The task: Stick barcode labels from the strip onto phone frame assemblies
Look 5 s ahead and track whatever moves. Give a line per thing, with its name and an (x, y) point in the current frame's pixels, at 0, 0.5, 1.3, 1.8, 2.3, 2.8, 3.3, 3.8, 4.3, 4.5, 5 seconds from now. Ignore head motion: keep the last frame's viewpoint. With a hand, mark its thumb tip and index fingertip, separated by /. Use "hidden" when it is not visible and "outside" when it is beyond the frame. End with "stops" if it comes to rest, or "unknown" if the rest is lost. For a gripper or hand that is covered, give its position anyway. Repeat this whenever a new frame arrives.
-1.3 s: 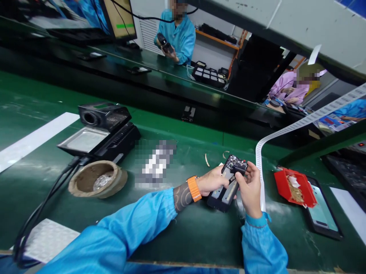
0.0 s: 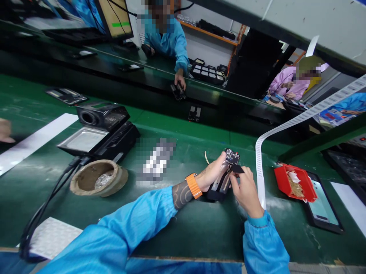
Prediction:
black phone frame assembly: (223, 176) (225, 181) (233, 181) (228, 174) (230, 180) (228, 180) (227, 178) (224, 177) (203, 163) stops
left hand: (226, 151)/(239, 167) (226, 155)/(238, 170) (229, 156)/(236, 172) (226, 150)/(235, 160) (227, 154)/(238, 163) (227, 154)/(238, 164) (227, 154)/(235, 158) (223, 150)/(232, 158) (214, 143)/(228, 153) (212, 143)/(229, 157) (210, 143)/(226, 154)
right hand: (233, 175)/(231, 177) (229, 175)/(228, 175) (227, 178)/(222, 181) (310, 180)/(306, 187) (262, 178)/(258, 174) (261, 178)/(258, 175) (261, 179)/(261, 179) (270, 181)/(271, 184) (203, 186)/(202, 191) (205, 186)/(209, 189) (204, 188)/(208, 191)

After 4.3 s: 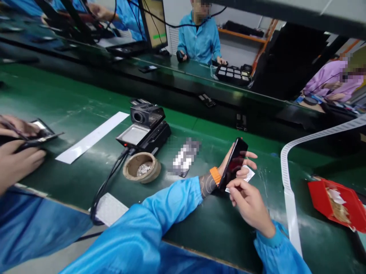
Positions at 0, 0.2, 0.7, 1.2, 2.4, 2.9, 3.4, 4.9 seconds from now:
black phone frame assembly: (233, 165) (237, 168) (236, 167) (228, 162) hidden (222, 94) stops
black phone frame assembly: (241, 122) (241, 122) (241, 122) (241, 122) (241, 122) (262, 126) (281, 130) (278, 172)
left hand: (242, 146)/(257, 158) (238, 146)/(257, 161) (236, 145)/(254, 159) (225, 142)/(237, 152) unknown
right hand: (230, 188)/(227, 192) (232, 188)/(235, 192) (231, 190)/(235, 194) (231, 187)/(236, 183) (262, 167)/(259, 164) (261, 168)/(259, 168) (265, 168)/(262, 167) (275, 171)/(283, 164)

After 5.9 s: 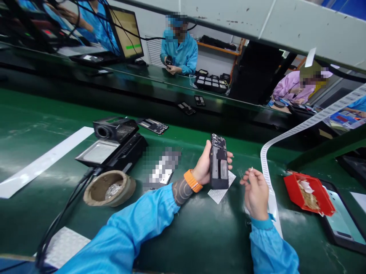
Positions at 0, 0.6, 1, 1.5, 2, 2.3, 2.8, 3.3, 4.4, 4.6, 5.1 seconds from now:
black phone frame assembly: (219, 161) (228, 189) (228, 190) (228, 188) (237, 176) (239, 179) (222, 174) (251, 186) (259, 184) stops
left hand: (213, 143)/(231, 156) (242, 172)/(240, 182) (244, 177)/(240, 179) (243, 178)/(238, 172) (239, 171)/(234, 154) (238, 169)/(243, 170) (218, 151)/(237, 162) (249, 161)/(265, 179) (257, 161)/(270, 180) stops
right hand: (248, 173)/(248, 172) (235, 184)/(236, 193) (235, 185)/(239, 196) (232, 184)/(233, 188) (231, 184)/(234, 186) (231, 185)/(233, 191) (306, 184)/(303, 181) (270, 189)/(266, 183) (268, 188)/(263, 184) (268, 187)/(264, 181) (276, 188)/(273, 188)

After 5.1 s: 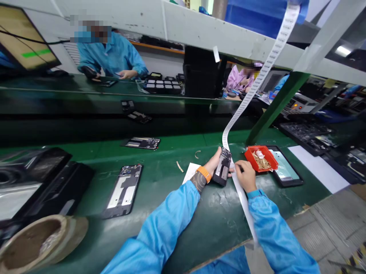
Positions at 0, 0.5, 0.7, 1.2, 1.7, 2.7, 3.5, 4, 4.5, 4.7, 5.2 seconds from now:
black phone frame assembly: (222, 167) (194, 153) (192, 151) (193, 150) (204, 145) (153, 101) (144, 104) stops
black phone frame assembly: (140, 117) (140, 117) (140, 117) (140, 117) (140, 117) (140, 117) (140, 117) (140, 117) (144, 117) (148, 117) (202, 167)
black phone frame assembly: (142, 142) (142, 142) (142, 142) (142, 142) (142, 142) (142, 142) (173, 148) (169, 158) stops
left hand: (219, 147)/(232, 160) (203, 142)/(206, 145) (203, 141)/(206, 145) (202, 142)/(206, 145) (187, 133)/(194, 134) (159, 102)/(157, 104) (167, 156)/(174, 141) (165, 133)/(163, 128) (150, 119)/(153, 116) (154, 122)/(156, 110) (213, 160)/(202, 147)
right hand: (237, 165)/(236, 166) (195, 165)/(201, 172) (194, 167)/(200, 173) (195, 169)/(200, 174) (219, 156)/(220, 155) (210, 161)/(209, 162) (211, 162)/(210, 163) (209, 164)/(208, 166) (209, 161)/(208, 166) (209, 162)/(208, 166) (202, 170)/(204, 157)

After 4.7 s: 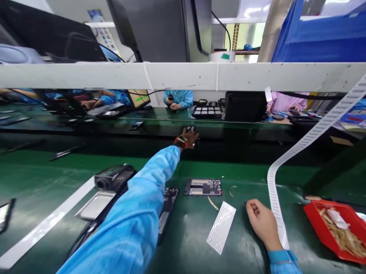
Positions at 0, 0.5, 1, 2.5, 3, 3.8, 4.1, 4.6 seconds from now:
black phone frame assembly: (192, 142) (241, 220) (243, 224) (233, 225) (234, 228) (236, 236) (240, 240) (230, 214)
left hand: (196, 147)/(199, 135) (257, 211)/(242, 185) (246, 221)/(248, 203) (241, 201)/(248, 213) (240, 203)/(256, 217) (237, 201)/(256, 224) (243, 206)/(260, 232) (223, 189)/(240, 204)
right hand: (248, 204)/(247, 208) (240, 220)/(243, 200) (245, 214)/(246, 203) (250, 216)/(256, 226) (249, 218)/(250, 221) (243, 223)/(239, 219) (245, 224)/(244, 226) (346, 221)/(343, 222)

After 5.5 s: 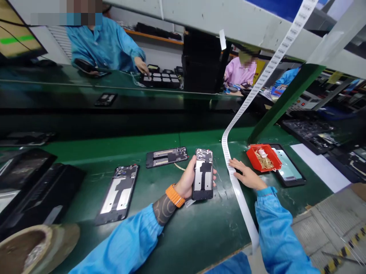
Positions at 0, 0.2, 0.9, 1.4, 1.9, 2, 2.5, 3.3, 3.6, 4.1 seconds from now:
black phone frame assembly: (203, 174) (203, 175) (203, 174) (202, 174) (199, 167) (191, 164) (186, 171) (183, 164) (199, 160) (210, 177)
long white barcode label strip: (225, 137) (226, 139) (230, 144) (221, 140) (220, 146) stops
small white barcode label: hidden hidden hidden (226, 174) (239, 161) (214, 161) (184, 197) hidden hidden hidden
left hand: (196, 156)/(214, 167) (197, 156)/(214, 168) (196, 155)/(212, 168) (195, 155)/(212, 167) (188, 150)/(204, 157) (182, 150)/(194, 159) (194, 161)/(199, 163) unknown
right hand: (233, 173)/(226, 165) (232, 174)/(227, 167) (231, 174)/(227, 174) (230, 180)/(227, 181) (237, 163)/(237, 164) (216, 164)/(218, 165) (185, 190)/(189, 191) (195, 181)/(194, 172) (215, 161)/(213, 157) (221, 156)/(220, 156)

